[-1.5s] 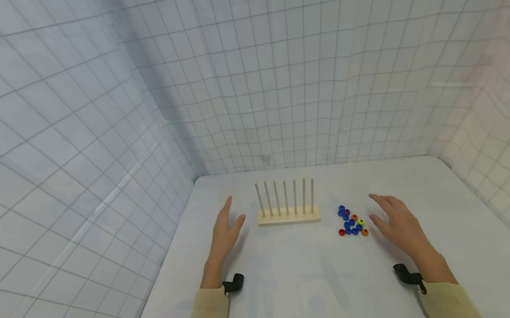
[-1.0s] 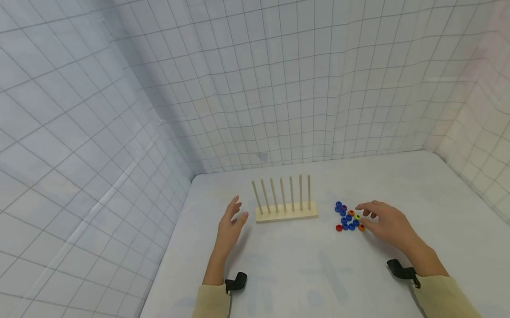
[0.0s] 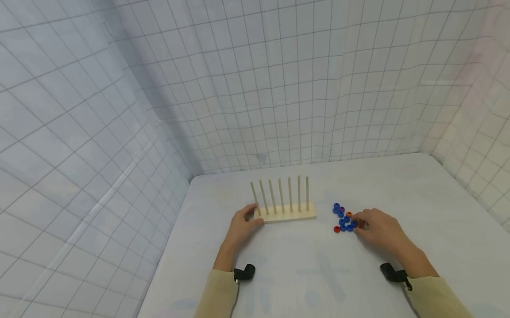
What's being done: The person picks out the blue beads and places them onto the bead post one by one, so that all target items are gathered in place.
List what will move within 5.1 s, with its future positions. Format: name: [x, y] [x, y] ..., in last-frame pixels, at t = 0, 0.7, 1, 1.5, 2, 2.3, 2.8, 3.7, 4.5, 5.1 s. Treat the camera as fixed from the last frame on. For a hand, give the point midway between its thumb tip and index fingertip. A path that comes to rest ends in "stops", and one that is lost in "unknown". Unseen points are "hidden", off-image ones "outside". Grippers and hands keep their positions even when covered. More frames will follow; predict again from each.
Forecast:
blue bead: [354, 224] [352, 225] [353, 223] [353, 219] [350, 215] [344, 212] [337, 205] [326, 192] [318, 182] [312, 177]
right hand: [345, 226] [345, 227] [346, 225] [347, 222] [343, 218] [337, 214] [330, 207] [319, 195] [311, 185] [305, 180]

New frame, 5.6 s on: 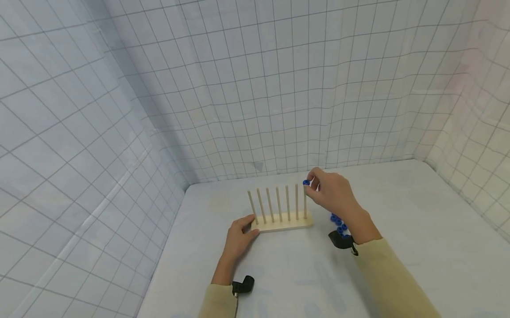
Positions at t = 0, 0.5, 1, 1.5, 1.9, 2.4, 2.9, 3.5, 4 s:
blue bead: [306, 182] [304, 184] [304, 186] [304, 190] [304, 192] [304, 196] [305, 200] [305, 205] [305, 209]
right hand: [299, 186] [298, 186] [297, 189] [298, 192] [298, 194] [298, 198] [299, 203] [298, 208] [298, 211]

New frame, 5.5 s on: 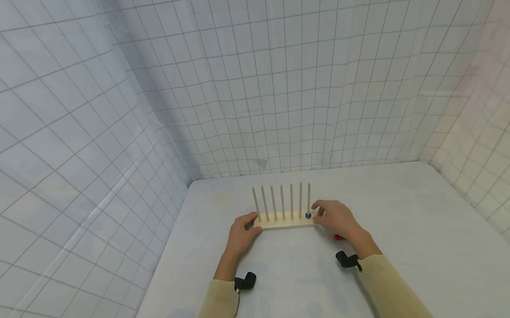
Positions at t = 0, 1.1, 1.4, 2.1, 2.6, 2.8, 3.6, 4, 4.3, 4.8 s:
blue bead: hidden hidden [349, 236] [350, 238] [352, 235] [350, 231] [341, 218] [338, 213] [334, 207] [326, 195]
right hand: [305, 214] [336, 230] [340, 236] [341, 241] [343, 237] [341, 234] [332, 220] [328, 214] [325, 209] [316, 197]

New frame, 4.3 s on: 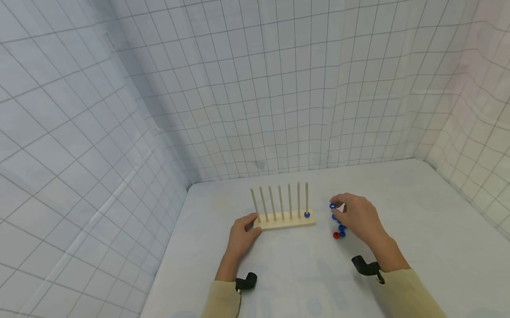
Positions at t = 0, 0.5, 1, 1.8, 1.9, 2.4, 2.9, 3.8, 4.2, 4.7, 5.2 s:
blue bead: [332, 206] [324, 194] [316, 186] [308, 180] [308, 181] [307, 184] [307, 189] [307, 196] [307, 199] [307, 203] [306, 207]
right hand: [323, 208] [315, 196] [307, 186] [297, 181] [297, 182] [297, 184] [298, 189] [298, 197] [298, 200] [298, 204] [298, 208]

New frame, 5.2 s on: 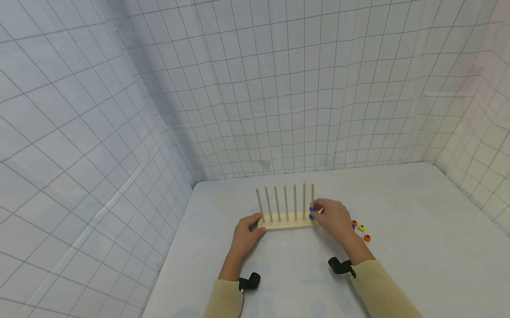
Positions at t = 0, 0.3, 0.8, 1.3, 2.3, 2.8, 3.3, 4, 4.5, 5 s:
right hand: [303, 210] [303, 211] [303, 214] [311, 213] [336, 228] [338, 234] [339, 239] [340, 237] [340, 234] [337, 229]

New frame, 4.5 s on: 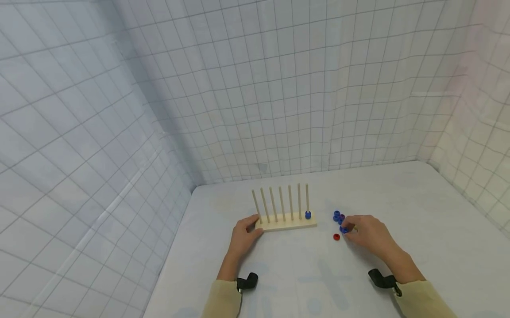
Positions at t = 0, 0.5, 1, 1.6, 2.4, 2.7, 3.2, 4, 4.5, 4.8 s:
blue bead: [344, 230] [342, 225] [336, 217] [331, 209] [322, 198] [318, 194] [315, 189] [308, 182] stops
right hand: [336, 233] [332, 228] [328, 219] [321, 211] [312, 200] [309, 196] [306, 190] [299, 183] stops

